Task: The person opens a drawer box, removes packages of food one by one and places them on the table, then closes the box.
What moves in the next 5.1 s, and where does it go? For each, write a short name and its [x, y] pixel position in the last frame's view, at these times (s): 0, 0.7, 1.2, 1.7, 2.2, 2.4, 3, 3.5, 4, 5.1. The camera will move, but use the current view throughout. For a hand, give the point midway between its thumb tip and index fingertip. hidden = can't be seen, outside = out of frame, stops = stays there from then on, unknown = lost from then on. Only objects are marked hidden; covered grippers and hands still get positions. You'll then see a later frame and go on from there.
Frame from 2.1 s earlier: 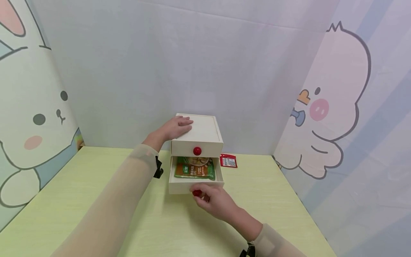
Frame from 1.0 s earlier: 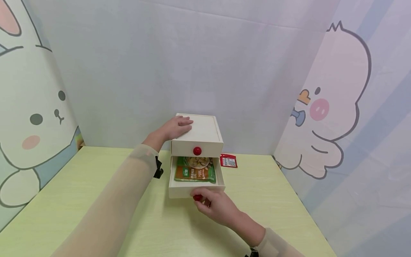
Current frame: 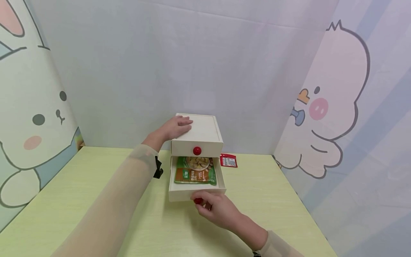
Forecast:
green and orange food packet: [195, 171] [195, 171] [195, 171] [195, 171] [195, 171] [195, 171] [195, 171] [195, 171] [186, 175] [185, 173]
right hand: [193, 207] [192, 211] [191, 213] [193, 215] [191, 198] [189, 188] [187, 172] [192, 182] [195, 182] [201, 182]

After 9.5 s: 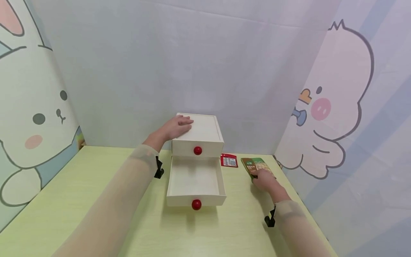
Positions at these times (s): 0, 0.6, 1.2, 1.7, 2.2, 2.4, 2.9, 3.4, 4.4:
green and orange food packet: [257, 168] [255, 165] [252, 163] stops
right hand: [254, 178] [250, 174] [249, 173] [249, 169] [244, 161] [239, 161] [225, 166] [207, 182] [192, 214]

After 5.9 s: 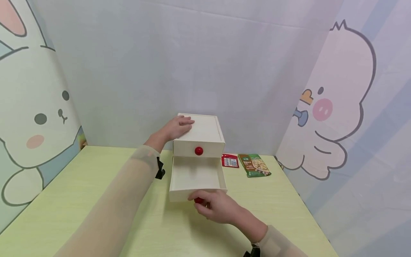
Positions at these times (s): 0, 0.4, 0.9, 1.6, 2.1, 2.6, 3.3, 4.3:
white drawer with red knob: [198, 181] [197, 178] [198, 176] [197, 173] [197, 170] [196, 168] [196, 165] [196, 163]
right hand: [191, 206] [191, 202] [191, 198] [190, 191] [190, 187] [189, 181] [189, 175] [190, 171]

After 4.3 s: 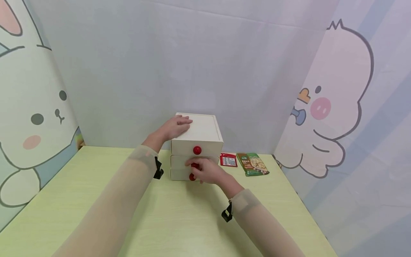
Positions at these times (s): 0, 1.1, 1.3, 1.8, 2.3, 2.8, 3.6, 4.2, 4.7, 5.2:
white drawer with red knob: [191, 175] [191, 175] [191, 174] [192, 174] [192, 174] [192, 174] [192, 178] [193, 181] [193, 183] [192, 185]
right hand: [189, 171] [187, 182] [189, 183] [188, 183] [189, 183] [189, 183] [190, 190] [190, 197] [190, 201] [189, 203]

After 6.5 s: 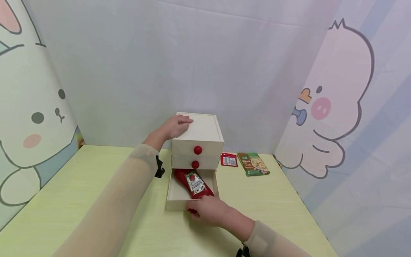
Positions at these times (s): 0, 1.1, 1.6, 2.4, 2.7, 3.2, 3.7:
right hand: [189, 219] [190, 225] [190, 226] [194, 190] [196, 185] [196, 191] [193, 189]

